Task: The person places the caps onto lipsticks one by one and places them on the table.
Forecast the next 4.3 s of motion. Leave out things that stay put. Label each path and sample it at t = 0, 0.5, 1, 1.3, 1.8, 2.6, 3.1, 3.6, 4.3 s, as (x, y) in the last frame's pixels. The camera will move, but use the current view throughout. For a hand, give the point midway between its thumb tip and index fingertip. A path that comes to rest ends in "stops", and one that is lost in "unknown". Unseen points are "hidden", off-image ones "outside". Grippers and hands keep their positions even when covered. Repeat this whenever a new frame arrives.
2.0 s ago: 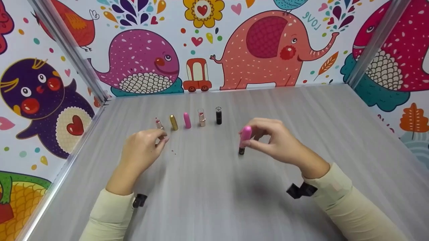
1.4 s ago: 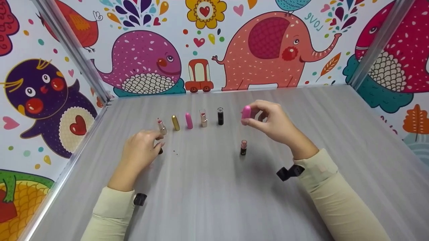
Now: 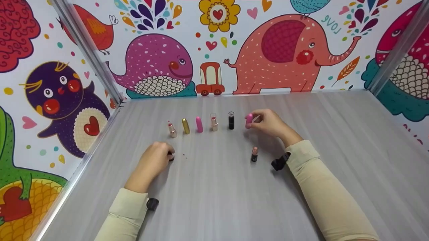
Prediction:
right hand: (247, 125) (245, 123) (248, 125) (255, 129) (265, 148) (256, 162) stops

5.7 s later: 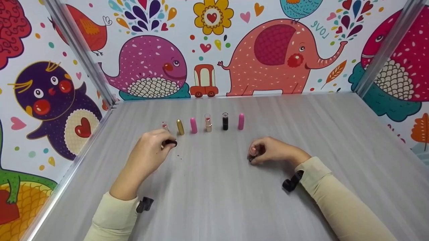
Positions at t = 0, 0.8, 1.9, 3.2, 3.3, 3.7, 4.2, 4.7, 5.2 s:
black and rose-gold lipstick base: (252, 154) (252, 154) (252, 153) (258, 147) (258, 147) (257, 148) (255, 148) (251, 150) (248, 152)
black lipstick cap: (170, 143) (179, 145) (195, 153) stops
left hand: (175, 146) (184, 149) (199, 157) stops
right hand: (251, 163) (251, 163) (251, 163) (258, 156) (258, 155) (257, 156) (254, 157) (250, 160) (247, 161)

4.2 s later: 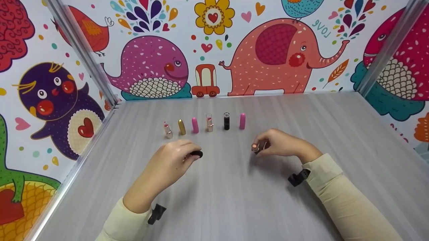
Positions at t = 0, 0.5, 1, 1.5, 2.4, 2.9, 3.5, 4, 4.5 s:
black and rose-gold lipstick base: (256, 148) (252, 150) (249, 152) (243, 155) (235, 164) (233, 165) (230, 168) stops
black lipstick cap: (196, 153) (196, 153) (197, 154) (198, 154) (203, 156) (205, 158) (213, 162) (216, 165) (218, 167)
left hand: (200, 158) (200, 158) (201, 158) (203, 159) (207, 161) (209, 163) (215, 166) (218, 169) (220, 172)
right hand: (255, 157) (251, 160) (249, 161) (244, 164) (237, 171) (236, 172) (233, 175) (231, 177) (230, 177)

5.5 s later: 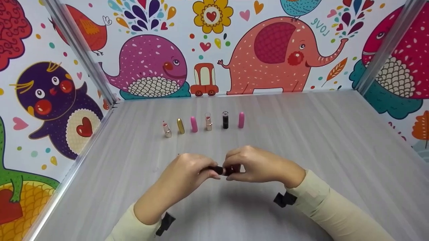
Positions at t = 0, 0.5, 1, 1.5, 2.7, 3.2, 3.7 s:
black and rose-gold lipstick base: (228, 171) (229, 172) (230, 170) (242, 142) (254, 125) stops
black lipstick cap: (217, 170) (219, 170) (221, 166) (236, 137) (255, 117) stops
left hand: (221, 177) (222, 176) (221, 168) (210, 156) (186, 145) unknown
right hand: (226, 179) (225, 179) (224, 176) (236, 148) (252, 125) (256, 124) (257, 126)

